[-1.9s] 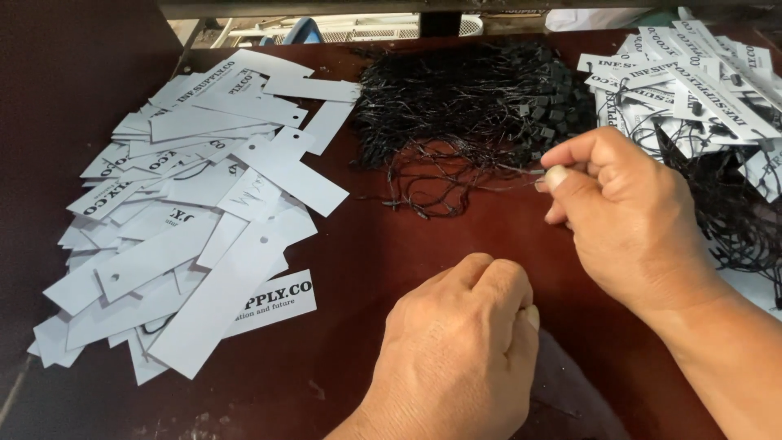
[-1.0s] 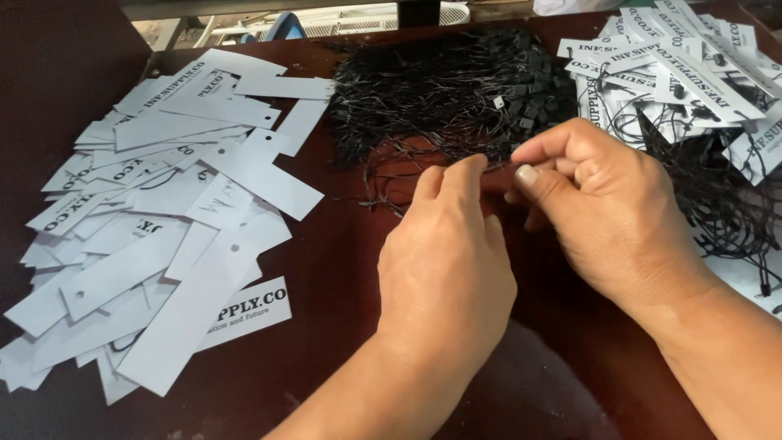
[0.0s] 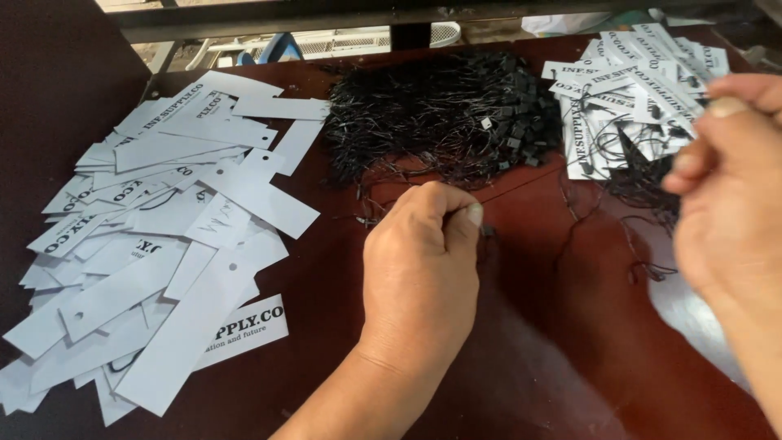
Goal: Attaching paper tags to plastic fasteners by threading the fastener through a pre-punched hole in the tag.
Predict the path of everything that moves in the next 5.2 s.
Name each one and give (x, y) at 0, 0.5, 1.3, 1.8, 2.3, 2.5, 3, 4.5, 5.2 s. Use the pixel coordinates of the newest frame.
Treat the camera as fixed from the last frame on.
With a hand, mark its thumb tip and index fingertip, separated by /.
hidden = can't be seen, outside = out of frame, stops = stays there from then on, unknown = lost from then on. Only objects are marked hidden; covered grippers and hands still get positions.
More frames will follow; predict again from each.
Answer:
black string fastener: (550, 174) (471, 232) (511, 248) (502, 256) (503, 259) (450, 278) hidden hidden hidden
white printed paper tag: (260, 198) (260, 198) (260, 198) (274, 210) (228, 273) (359, 328) (497, 343) (505, 325) (541, 330)
left hand: (463, 216)/(475, 224) (468, 230)/(474, 202) (275, 179)/(257, 162) (263, 196)/(194, 181) (208, 183)/(218, 176) (321, 225)/(323, 207) (466, 236)/(467, 203) (490, 239)/(506, 245) (468, 249)/(459, 251)
right hand: (708, 117)/(719, 93) (553, 228)/(533, 193) (513, 238)/(514, 245) (506, 249)/(507, 255) (507, 248)/(508, 254) (477, 277)/(469, 284) (501, 281)/(493, 277) (522, 236)/(500, 250) (526, 244)/(469, 259)

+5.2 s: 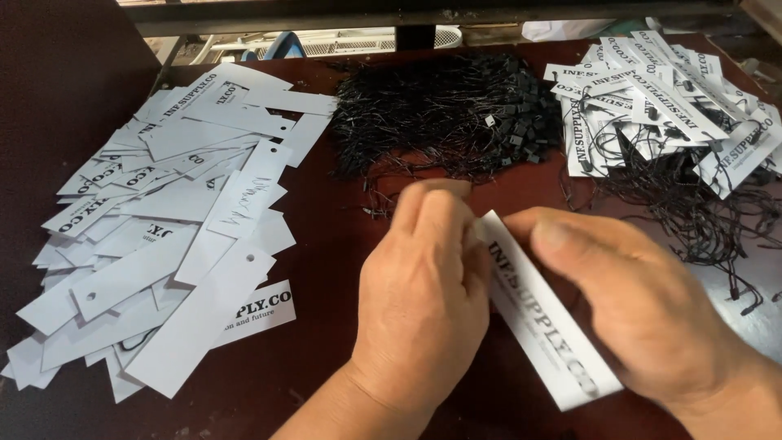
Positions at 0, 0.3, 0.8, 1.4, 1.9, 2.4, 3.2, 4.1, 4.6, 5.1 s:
black string fastener: hidden hidden hidden (527, 209) (635, 155) hidden hidden hidden hidden hidden
white printed paper tag: (544, 312) (555, 287) (593, 254) (650, 133) (712, 81) (691, 93) (653, 113) stops
black string fastener: (491, 239) (491, 239) (491, 239) (491, 239) (491, 239) (491, 239) (491, 239) (491, 239) (485, 241) (494, 220)
left hand: (473, 239)/(464, 240) (461, 218)/(456, 237) (464, 209)/(467, 231) (480, 249)/(470, 273) (487, 291)/(481, 306) (452, 244)/(460, 247) (465, 257)/(455, 286) (464, 256)/(454, 289) (466, 252)/(462, 272) (461, 250)/(460, 248)
right hand: (529, 233)/(473, 249) (604, 185)/(506, 213) (535, 241)/(523, 243) (612, 163)/(604, 172) (704, 101)/(708, 98) (634, 113)/(624, 97) (503, 212)/(503, 178) (495, 208)/(507, 180) (488, 225)/(486, 200) (511, 207)/(522, 217)

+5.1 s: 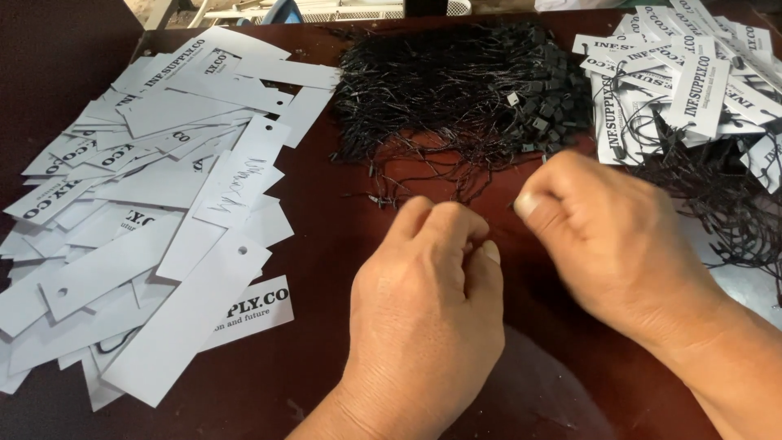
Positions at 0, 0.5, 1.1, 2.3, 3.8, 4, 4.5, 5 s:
black string fastener: (513, 210) (502, 211) (541, 215) (566, 166) (522, 222) (509, 270) stops
white printed paper tag with handwriting: (225, 198) (225, 198) (225, 198) (225, 198) (225, 198) (225, 198) (225, 198) (224, 176)
left hand: (478, 246)/(477, 244) (476, 246)/(453, 165) (494, 244)/(504, 159) (441, 219)/(459, 231) (519, 224)/(514, 198) (327, 137)/(334, 136) (240, 172)/(188, 161) (266, 170)/(193, 194)
right hand: (532, 196)/(543, 207) (554, 201)/(558, 212) (536, 220)/(546, 204) (725, 117)/(720, 120) (522, 249)/(519, 247) (535, 208)/(537, 228) (525, 219)/(529, 232) (524, 220)/(529, 235)

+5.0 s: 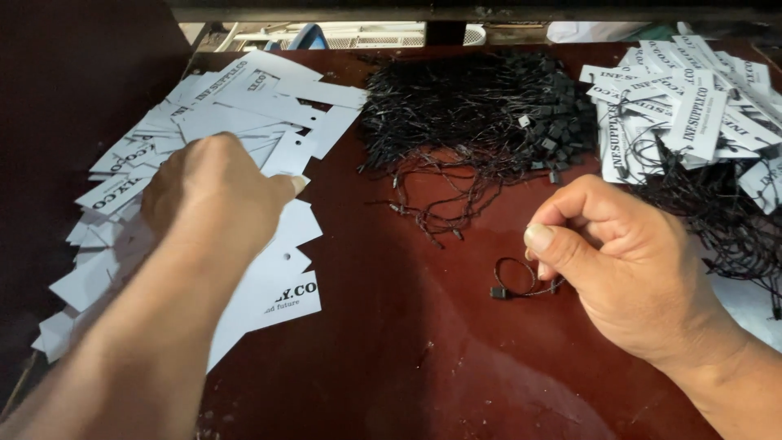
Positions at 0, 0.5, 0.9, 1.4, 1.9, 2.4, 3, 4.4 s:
black string fastener: (519, 277) (518, 278) (520, 276) (545, 265) (544, 241) hidden hidden hidden
white printed paper tag with handwriting: (271, 181) (214, 175) (302, 190) (509, 266) (528, 275) (625, 326) (654, 222) (695, 114)
left hand: (300, 179)/(234, 198) (214, 151)/(206, 147) (304, 185)/(306, 139) (483, 293)/(509, 233) (533, 298)/(551, 227) (530, 241)/(521, 259) (499, 230)/(494, 244) (554, 302)/(545, 296)
right hand: (534, 229)/(538, 243) (531, 231)/(534, 242) (537, 224)/(541, 235) (559, 219)/(562, 223) (550, 225)/(552, 227) (542, 242)/(526, 244) (565, 232)/(510, 212) (744, 132)/(755, 100)

